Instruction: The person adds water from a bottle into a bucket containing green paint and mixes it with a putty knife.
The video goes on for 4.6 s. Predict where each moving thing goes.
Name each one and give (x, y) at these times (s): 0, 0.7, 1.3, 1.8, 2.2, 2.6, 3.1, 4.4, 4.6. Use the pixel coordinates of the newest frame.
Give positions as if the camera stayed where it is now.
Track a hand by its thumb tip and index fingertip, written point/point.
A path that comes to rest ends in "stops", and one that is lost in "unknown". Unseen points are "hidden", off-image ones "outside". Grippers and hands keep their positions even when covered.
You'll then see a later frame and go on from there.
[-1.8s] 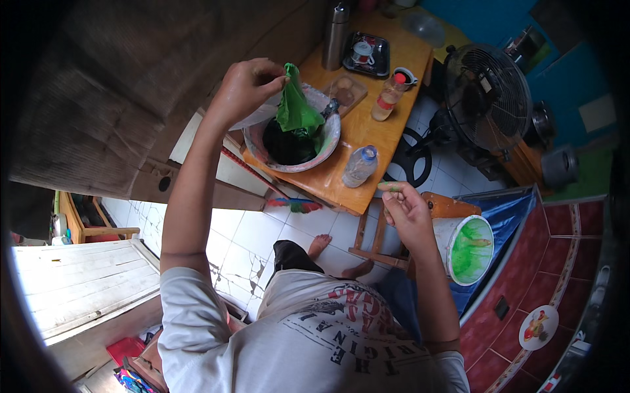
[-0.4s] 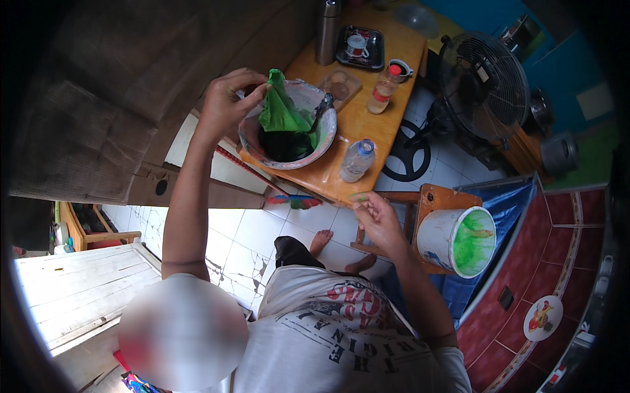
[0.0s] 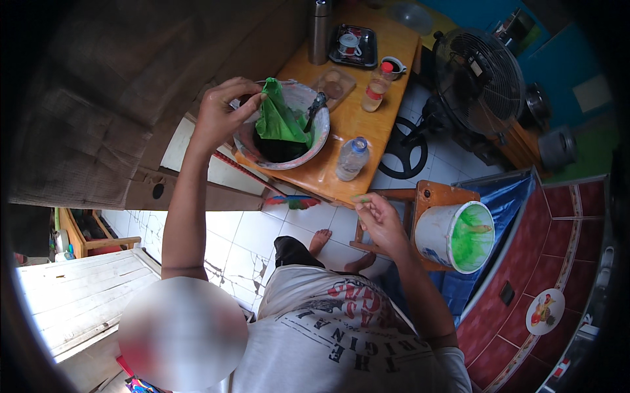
plastic bag coated in green paint: (280, 116) (470, 204) (507, 262) (497, 266) (485, 266) (472, 268) (471, 267) (467, 263) (467, 262)
left hand: (260, 99)/(260, 91) (462, 188)/(467, 176) (514, 277)/(517, 272) (496, 270)/(503, 250) (487, 285)/(488, 257) (481, 277)/(478, 275) (478, 283)/(473, 271) (485, 276)/(479, 270) (485, 274)/(480, 263)
right hand: (357, 207)/(354, 203) (433, 248)/(483, 212) (481, 264)/(503, 265) (503, 275)/(502, 265) (502, 262)/(496, 257) (484, 252)/(476, 251) (479, 250)/(470, 250) (472, 261)/(465, 245) (468, 257)/(464, 243)

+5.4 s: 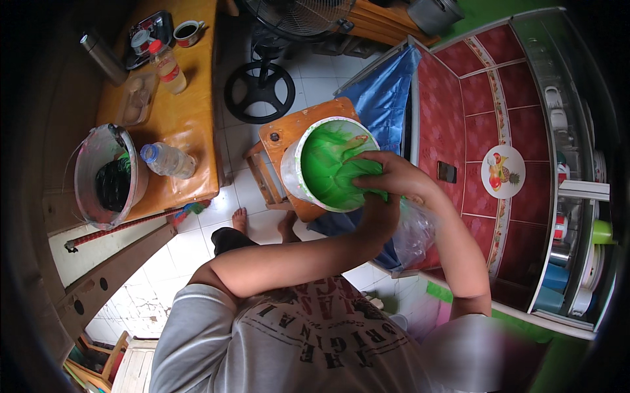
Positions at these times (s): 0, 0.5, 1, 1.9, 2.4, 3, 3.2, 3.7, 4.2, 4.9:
left hand: (397, 185)/(383, 176) (400, 190)/(394, 185) (399, 191)/(392, 184) (399, 189)/(393, 181) (398, 188)/(390, 178) stops
right hand: (355, 185)/(350, 165) (359, 183)/(352, 167) (361, 180)/(352, 167) (364, 179)/(354, 169) (365, 178)/(354, 168) (366, 176)/(355, 165) (366, 174)/(355, 165) (364, 171)/(355, 165) (347, 188)/(352, 166) (356, 183)/(352, 169)

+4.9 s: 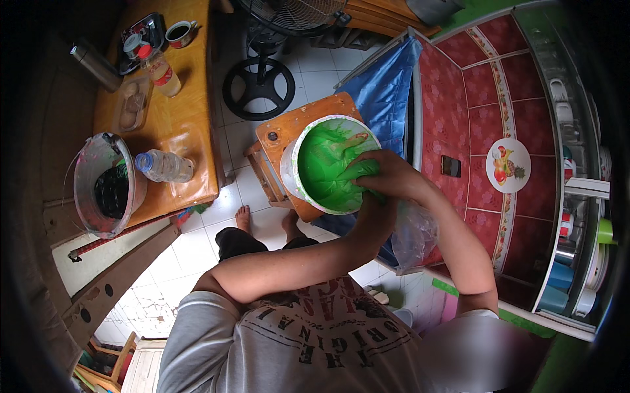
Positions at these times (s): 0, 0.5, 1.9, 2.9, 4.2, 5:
plastic bag coated in green paint: (362, 173) (365, 172) (367, 180) (371, 185) (385, 198) (375, 194)
left hand: (394, 186)/(389, 179) (398, 188)/(392, 180) (401, 193)/(386, 184) (403, 200)/(391, 184) (378, 197)/(368, 182) (382, 199)/(378, 199)
right hand: (356, 182)/(352, 167) (362, 179)/(354, 169) (366, 183)/(352, 175) (369, 183)/(354, 175) (377, 183)/(370, 167) (355, 179)/(360, 171)

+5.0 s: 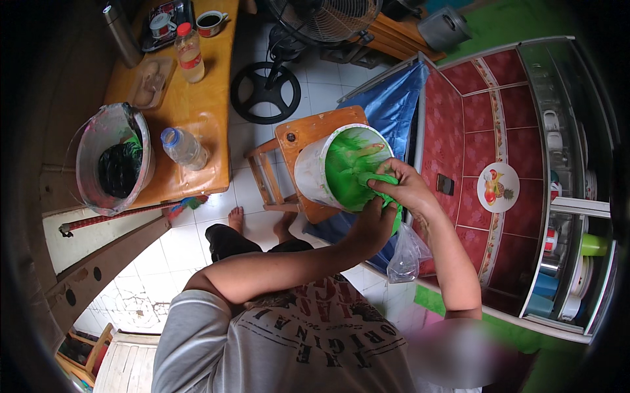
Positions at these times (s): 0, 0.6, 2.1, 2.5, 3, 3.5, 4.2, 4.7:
left hand: (392, 205)/(387, 205) (389, 202)/(387, 204) (378, 205)/(376, 191) (378, 203)/(375, 182) (380, 208)/(365, 179) stops

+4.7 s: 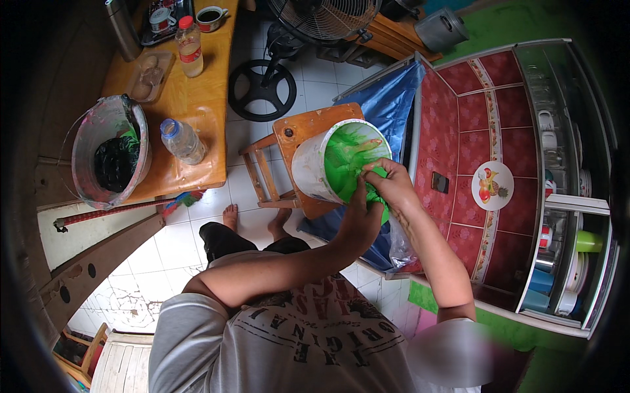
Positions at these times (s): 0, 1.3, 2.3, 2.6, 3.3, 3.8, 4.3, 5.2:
plastic bag coated in green paint: (380, 200) (378, 199) (410, 202) (250, 154) (100, 144) (115, 148) (130, 137) (120, 150)
left hand: (376, 202)/(360, 175) (377, 200)/(369, 169) (404, 237)/(379, 162) (246, 219)/(183, 122) (101, 289)/(97, 273) (118, 271)/(114, 257) (124, 261)/(121, 245) (195, 180)/(155, 163)
right hand: (364, 173)/(363, 170) (367, 177)/(362, 173) (427, 160)/(436, 138) (230, 69)/(255, 18) (85, 120)/(86, 106) (109, 137)/(106, 126) (112, 151)/(108, 143) (228, 124)/(228, 98)

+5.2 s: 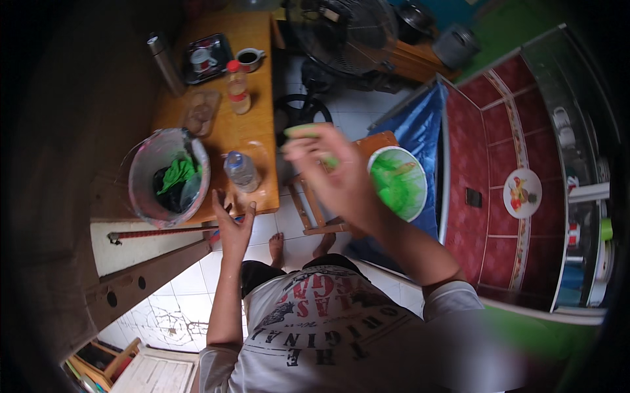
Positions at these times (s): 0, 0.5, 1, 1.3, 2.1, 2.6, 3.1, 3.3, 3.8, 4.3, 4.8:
clear water bottle with blue neck: (241, 172) (240, 172) (242, 172) (241, 168) (236, 165) (275, 168) (350, 177) (358, 176) (363, 177) (365, 179) (365, 184)
putty knife with dark handle: (190, 149) (190, 149) (190, 149) (186, 152) (178, 136) (410, 116) (445, 184) (442, 185) (434, 188) (432, 193) (431, 194)
left hand: (252, 205)/(214, 189) (260, 184)/(219, 167) (259, 179)/(220, 164) (257, 176)/(224, 159) (254, 170)/(227, 158) (283, 183)/(260, 151) (324, 199)/(333, 156) (326, 196)/(337, 154) (328, 194)/(343, 156) (327, 196)/(344, 158) (326, 199)/(346, 161)
right hand: (295, 156)/(292, 135) (396, 172)/(398, 165) (237, 128)/(241, 115) (184, 142)/(188, 124) (197, 116)/(200, 113) (461, 143)/(452, 134) (480, 204)/(474, 198) (477, 204)/(473, 199) (468, 205)/(465, 199) (464, 208)/(461, 202) (463, 208)/(459, 202)

